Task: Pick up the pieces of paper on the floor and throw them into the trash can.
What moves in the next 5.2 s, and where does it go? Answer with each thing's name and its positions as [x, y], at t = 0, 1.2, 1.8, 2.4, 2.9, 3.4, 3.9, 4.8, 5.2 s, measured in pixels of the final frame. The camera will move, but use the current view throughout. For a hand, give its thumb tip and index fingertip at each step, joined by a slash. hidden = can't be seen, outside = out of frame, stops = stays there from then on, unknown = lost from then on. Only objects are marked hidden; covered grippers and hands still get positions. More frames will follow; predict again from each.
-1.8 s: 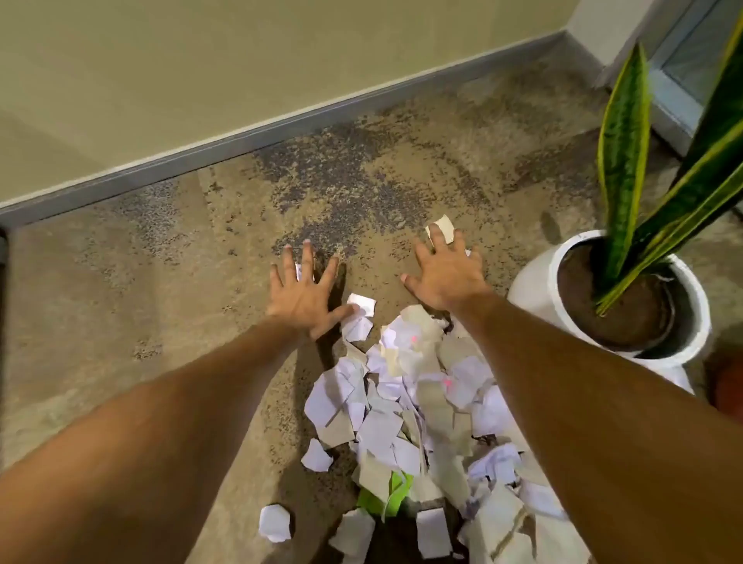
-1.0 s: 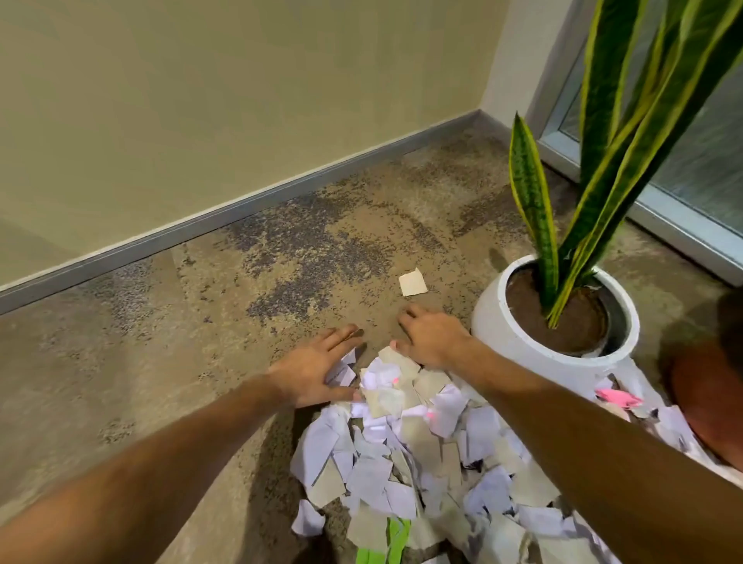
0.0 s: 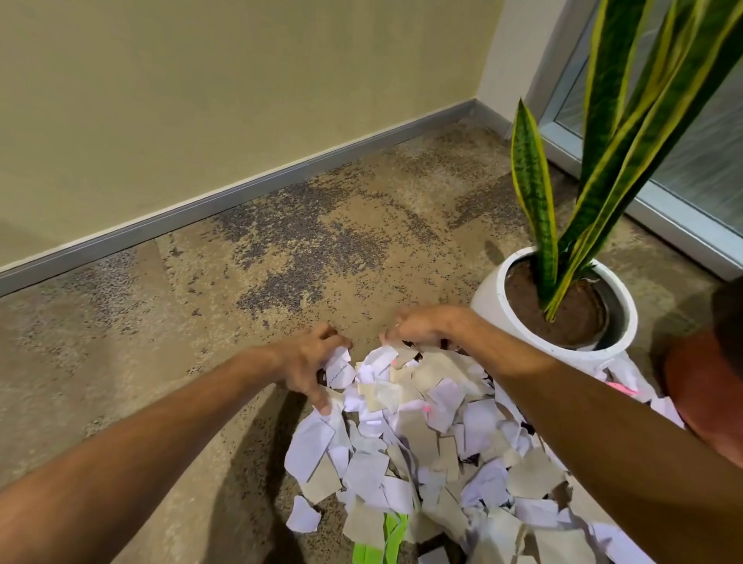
small bunch of white scraps: [339, 369] [522, 393] outside hidden hidden hidden hidden hidden hidden
beige paper scrap: [401, 347] [551, 371] outside hidden hidden hidden hidden hidden hidden
left hand: [332, 410]/[350, 343] [521, 413]/[521, 402] outside outside outside outside outside outside outside
right hand: [387, 340]/[397, 317] [566, 379]/[536, 367] outside outside outside outside outside outside outside

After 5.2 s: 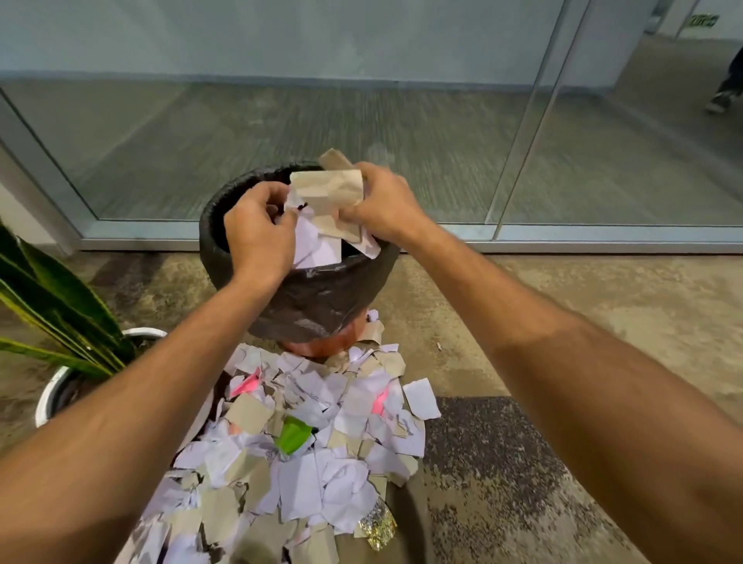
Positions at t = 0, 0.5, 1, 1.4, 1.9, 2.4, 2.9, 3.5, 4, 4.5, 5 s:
handful of white, beige and pink scraps: hidden hidden hidden hidden [295, 391] [291, 402] [263, 301] [246, 194] hidden hidden hidden
handful of white and beige scraps: hidden hidden hidden hidden [350, 367] [335, 373] [307, 296] [316, 233] hidden hidden hidden
handful of pink and white scraps: hidden hidden hidden hidden hidden hidden [376, 433] [376, 433] [376, 433] [379, 432] [345, 415]
left hand: [291, 206]/[287, 191] [335, 359]/[341, 348] [301, 393]/[287, 363] [286, 372]/[251, 343] [308, 410]/[298, 374] [272, 405]/[286, 392] [251, 302]/[257, 270] [233, 207]/[234, 178] [285, 312]/[291, 292] [324, 472]/[299, 406] [303, 454]/[305, 427]
right hand: [338, 215]/[347, 182] [411, 234]/[409, 243] [386, 353]/[389, 318] [361, 356]/[369, 313] [358, 384]/[346, 353] [341, 363]/[325, 367] [316, 295]/[302, 292] [308, 216]/[307, 201] [411, 255]/[405, 269] [384, 470]/[371, 389] [367, 407]/[360, 412]

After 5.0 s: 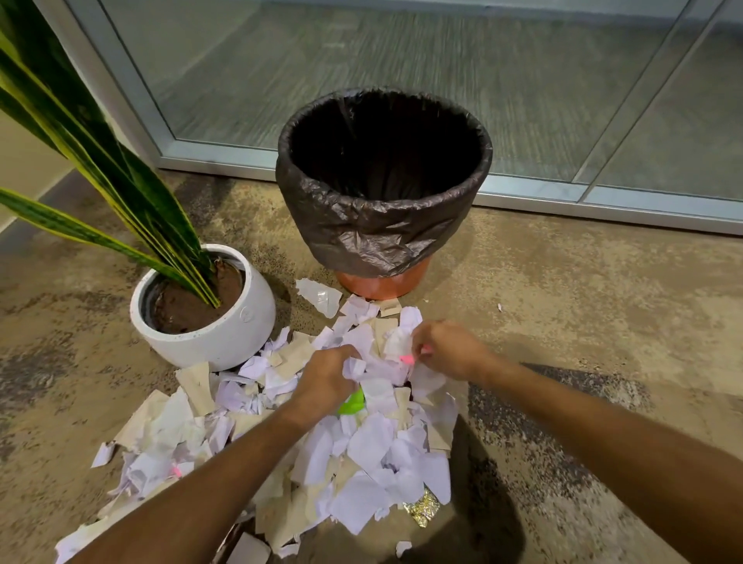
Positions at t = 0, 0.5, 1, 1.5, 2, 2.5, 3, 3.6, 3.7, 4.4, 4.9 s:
handful of white scraps: [353, 367] [346, 368] [340, 284] [350, 107] hidden hidden hidden hidden hidden hidden hidden
handful of pink and white scraps: [409, 355] [379, 381] [388, 292] [406, 126] hidden hidden hidden hidden hidden hidden hidden
handful of green and white scraps: [352, 401] [352, 401] [352, 401] [352, 401] [352, 401] [352, 401] [340, 373] [325, 219] [329, 187] hidden hidden
gold foil wrapper with white scraps: [424, 507] [424, 507] [424, 507] [424, 507] [424, 507] [405, 444] [388, 384] [387, 169] [391, 150] hidden hidden
left hand: [356, 385]/[359, 362] [350, 382]/[359, 366] [342, 284]/[355, 264] [353, 117]/[351, 86] [342, 262]/[339, 230] [322, 463]/[334, 382] [313, 383]/[328, 368] [307, 234]/[308, 214] [313, 198]/[312, 177] [325, 193]/[298, 137] [149, 538]/[108, 460]
right hand: [422, 353]/[414, 357] [381, 402]/[367, 367] [387, 295]/[368, 283] [409, 114]/[394, 100] [363, 238]/[369, 213] [394, 475]/[343, 425] [392, 374]/[366, 370] [396, 162]/[374, 144] [401, 141]/[386, 131] [415, 137]/[411, 66] [247, 487]/[203, 447]

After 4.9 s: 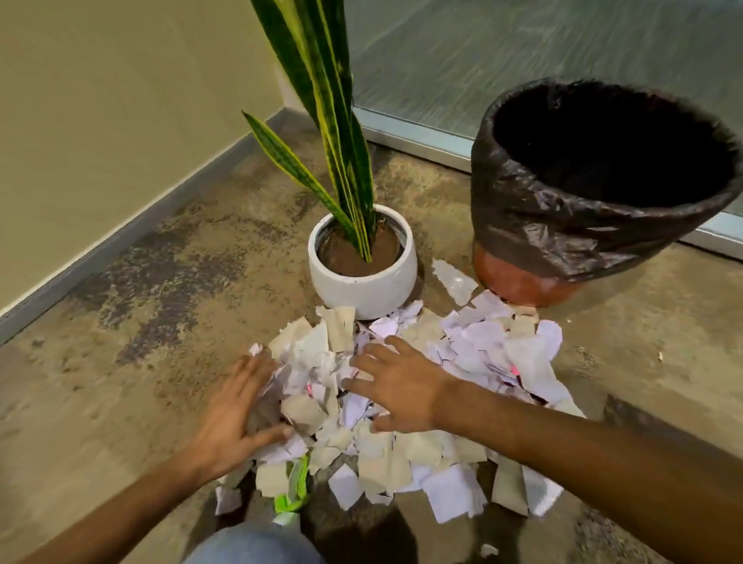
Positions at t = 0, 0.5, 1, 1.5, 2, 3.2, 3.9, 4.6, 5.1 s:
pile of torn paper scraps: [412, 407] [404, 395] [407, 399] [447, 402] [442, 383] [442, 383] [442, 383] [452, 406] [458, 401]
left hand: [292, 433]/[269, 360] [251, 561]/[218, 443] [317, 442]/[255, 373] [367, 457]/[360, 376] [297, 541]/[290, 497] [275, 467]/[232, 420] [323, 397]/[287, 326] [355, 413]/[358, 349] [400, 416]/[371, 343]
right hand: [369, 428]/[340, 379] [307, 489]/[249, 476] [309, 417]/[278, 357] [425, 399]/[394, 347] [435, 537]/[381, 536] [335, 442]/[302, 419] [333, 393]/[304, 329] [430, 382]/[397, 351] [471, 391]/[435, 322]

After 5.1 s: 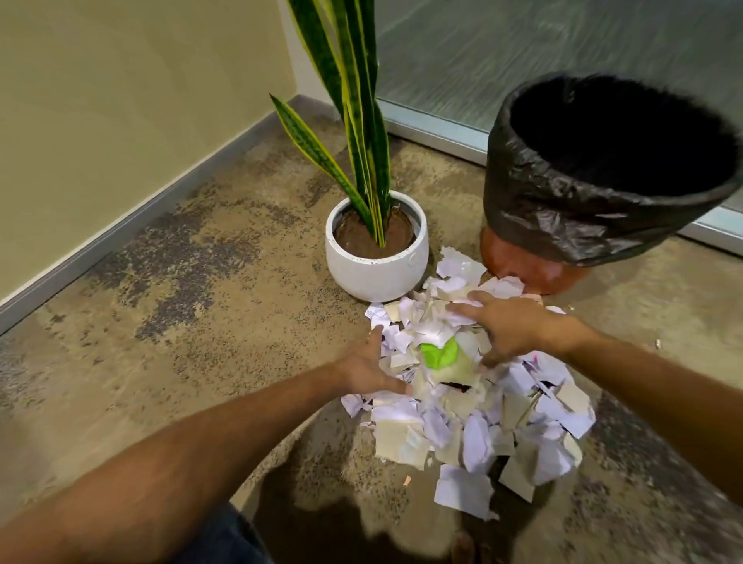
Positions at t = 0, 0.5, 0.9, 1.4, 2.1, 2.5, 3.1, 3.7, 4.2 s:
handful of white, green and beige scraps: [439, 354] [445, 359] [462, 369] [477, 320] [630, 112] [635, 153] hidden hidden hidden
left hand: [415, 390]/[386, 323] [432, 367]/[440, 342] [456, 394]/[463, 355] [456, 341]/[471, 333] [591, 125]/[612, 99] [635, 145]/[642, 57] [474, 377]/[475, 313] [454, 416]/[482, 367] [446, 361]/[456, 327]
right hand: [482, 370]/[448, 304] [512, 324]/[507, 313] [485, 367]/[471, 342] [523, 318]/[510, 296] [652, 107]/[641, 93] [649, 115]/[673, 67] [526, 403]/[512, 338] [514, 439]/[489, 385] [507, 380]/[473, 321]

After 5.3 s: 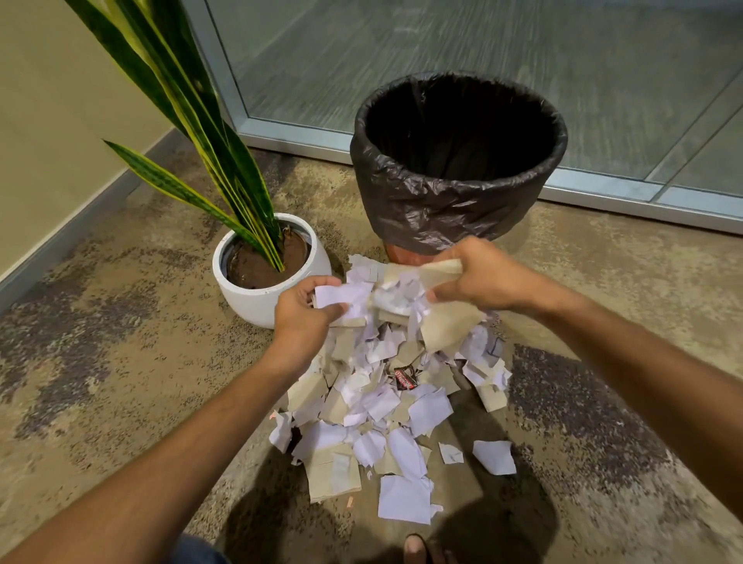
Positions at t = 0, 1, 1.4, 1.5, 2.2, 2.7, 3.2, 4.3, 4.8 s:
pile of torn paper scraps: [389, 390] [389, 390] [389, 390] [389, 390] [396, 349] [394, 343] [388, 349] stops
handful of white and tan scraps: [395, 300] [457, 159] hidden hidden hidden hidden hidden hidden hidden
handful of large beige scraps: hidden hidden hidden hidden hidden hidden [361, 361] [380, 354] [421, 196]
left hand: [346, 301]/[342, 279] [446, 104]/[441, 68] [393, 264]/[390, 237] [388, 372]/[388, 324] [353, 419]/[394, 376] [353, 358]/[370, 312] [355, 360]/[344, 317] [359, 339]/[364, 332] [346, 348]/[345, 348]
right hand: [432, 292]/[429, 275] [460, 121]/[478, 88] [433, 307]/[423, 283] [422, 429]/[397, 386] [434, 432]/[406, 417] [442, 319]/[433, 306] [409, 301]/[370, 287] [380, 349]/[378, 347] [427, 188]/[428, 182]

